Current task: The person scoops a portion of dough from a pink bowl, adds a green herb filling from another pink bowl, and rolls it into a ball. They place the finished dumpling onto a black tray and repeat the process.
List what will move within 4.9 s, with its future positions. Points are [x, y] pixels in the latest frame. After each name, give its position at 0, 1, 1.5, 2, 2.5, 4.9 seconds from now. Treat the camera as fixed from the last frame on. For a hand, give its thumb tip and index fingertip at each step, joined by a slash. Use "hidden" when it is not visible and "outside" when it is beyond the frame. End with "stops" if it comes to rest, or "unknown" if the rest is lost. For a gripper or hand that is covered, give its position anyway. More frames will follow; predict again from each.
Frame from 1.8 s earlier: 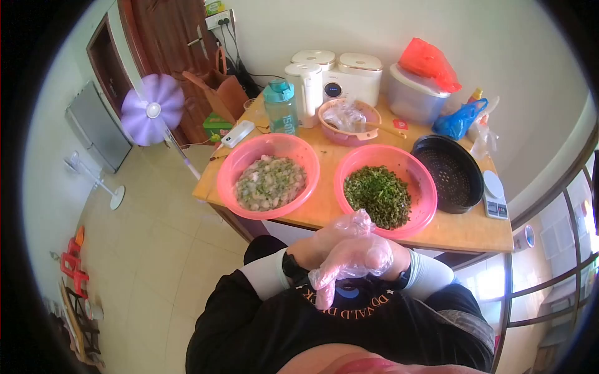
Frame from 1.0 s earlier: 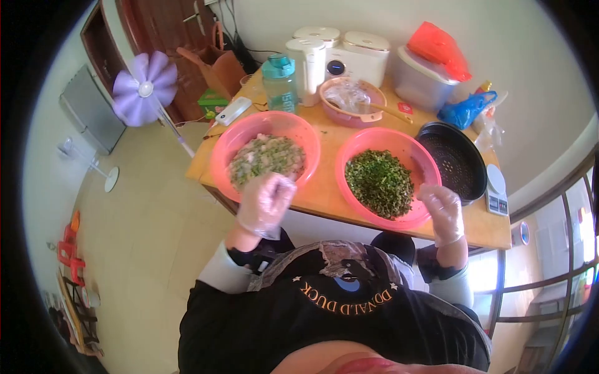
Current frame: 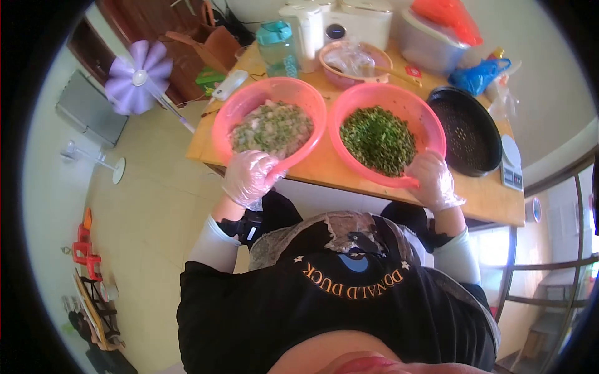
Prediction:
left hand: [283, 172]/[277, 167] [293, 143]/[313, 121] [296, 133]/[301, 122] [300, 124]/[299, 124] [294, 139]/[304, 132] [227, 130]/[247, 105]
right hand: [407, 185]/[409, 173] [448, 171]/[453, 163] [450, 173]/[454, 166] [448, 174]/[452, 168] [449, 173]/[452, 168] [244, 135]/[236, 108]

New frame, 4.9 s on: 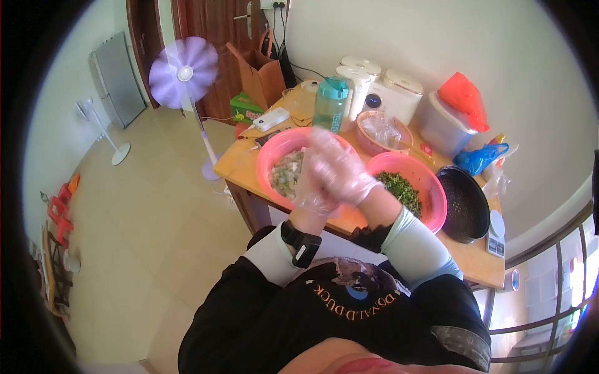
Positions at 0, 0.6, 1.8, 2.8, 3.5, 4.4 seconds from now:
portion of green-flecked dough: hidden [332, 179] [363, 170] [355, 175] [357, 174] [351, 180]
left hand: [299, 154]/[325, 140] [297, 160]/[338, 144] [349, 164]/[359, 161] [350, 167]/[355, 165] [355, 176]/[362, 170] [341, 155]/[357, 150]
right hand: [320, 162]/[314, 139] [333, 213]/[329, 185] [358, 172]/[358, 164] [356, 171]/[352, 167] [357, 180]/[352, 169] [348, 174]/[342, 163]

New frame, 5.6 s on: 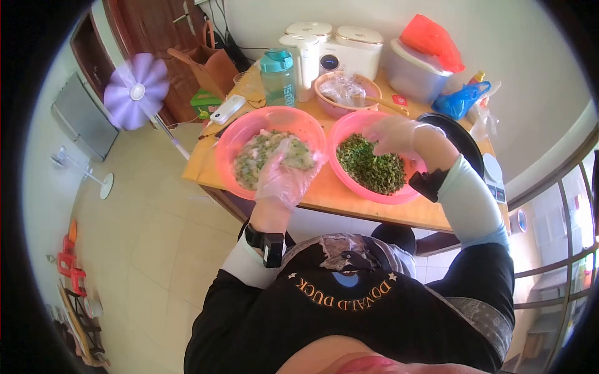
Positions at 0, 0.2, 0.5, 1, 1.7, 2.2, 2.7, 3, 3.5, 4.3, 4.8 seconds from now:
portion of green-flecked dough: [298, 155] [301, 157] [322, 155] [350, 151] [366, 151] [369, 151] [371, 150] [371, 151] [368, 150] [369, 149] [361, 149]
pinch of green herb filling: hidden hidden hidden [392, 135] [368, 146] [371, 145] [374, 145] [371, 146] [370, 146] [370, 146] [361, 148]
left hand: [285, 146]/[297, 137] [286, 149]/[298, 140] [304, 146]/[319, 138] [356, 145]/[360, 141] [358, 129]/[371, 125] [365, 128]/[378, 126] [364, 127]/[377, 125] [365, 126]/[378, 124] [365, 130]/[371, 124] [369, 138]/[372, 122] [361, 135]/[369, 128]
right hand: [377, 154]/[365, 138] [379, 171]/[366, 151] [377, 169]/[367, 155] [390, 148]/[383, 142] [377, 139]/[370, 136] [371, 151]/[369, 147] [384, 132]/[384, 132] [372, 140]/[371, 135] [378, 141]/[373, 137] [378, 140]/[372, 137] [371, 143]/[366, 140]

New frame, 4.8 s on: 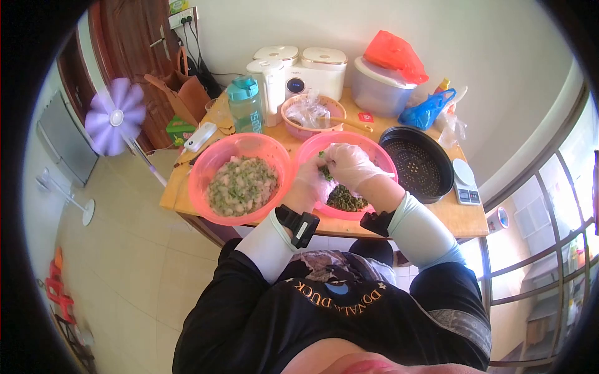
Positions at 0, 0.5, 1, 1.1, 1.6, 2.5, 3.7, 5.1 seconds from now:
left hand: [324, 156]/[332, 148] [315, 142]/[333, 146] [318, 145]/[330, 146] [321, 146]/[330, 146] [327, 152]/[332, 150] [313, 144]/[329, 144] [321, 150]/[330, 144] [325, 143]/[332, 143]
right hand: [333, 163]/[329, 161] [333, 162]/[332, 164] [336, 174]/[332, 168] [334, 175]/[331, 171] [329, 168]/[326, 164] stops

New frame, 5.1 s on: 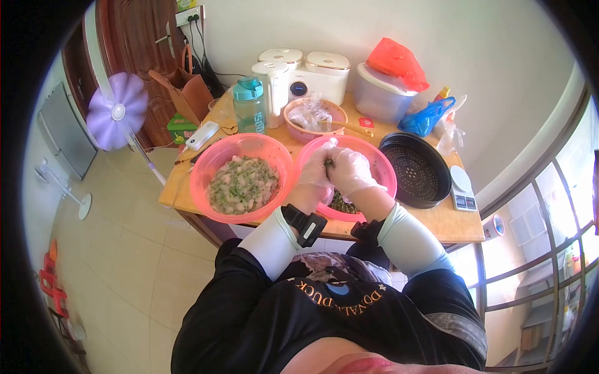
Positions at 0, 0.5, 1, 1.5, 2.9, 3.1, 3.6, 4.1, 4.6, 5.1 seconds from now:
left hand: [328, 146]/[335, 146] [324, 145]/[333, 144] [323, 141]/[333, 144] [322, 139]/[328, 142] [323, 145]/[329, 147] [324, 146]/[330, 148] [302, 138]/[331, 140] [298, 144]/[327, 145] [302, 145]/[323, 146] [308, 143]/[323, 140]
right hand: [330, 166]/[329, 159] [328, 165]/[331, 155] [324, 164]/[325, 154] [329, 164]/[329, 160] [322, 175]/[320, 168] [322, 175]/[320, 168] [328, 174]/[322, 151] [327, 169]/[317, 160] [318, 171]/[314, 158] [330, 171]/[329, 165]

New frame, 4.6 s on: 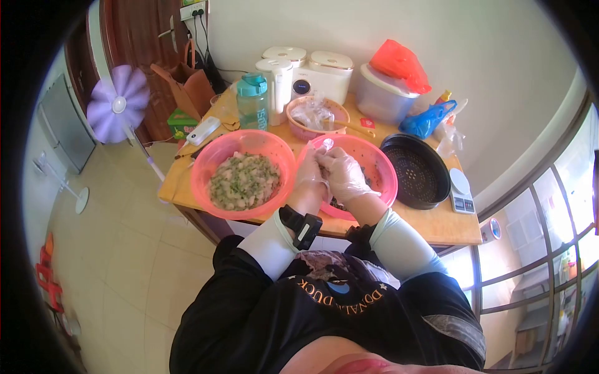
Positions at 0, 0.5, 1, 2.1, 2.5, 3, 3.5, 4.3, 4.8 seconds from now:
left hand: [305, 143]/[326, 145] [311, 141]/[326, 139] [308, 142]/[328, 140] [316, 143]/[326, 143] [323, 138]/[338, 133] [307, 141]/[325, 134] [308, 142]/[324, 136] [309, 143]/[320, 143] [306, 144]/[316, 142]
right hand: [320, 170]/[316, 157] [333, 170]/[331, 164] [334, 167]/[334, 153] [323, 162]/[321, 155] [332, 154]/[332, 146] [323, 150]/[326, 149] [335, 157]/[332, 148] [325, 166]/[326, 160] [329, 162]/[325, 154]

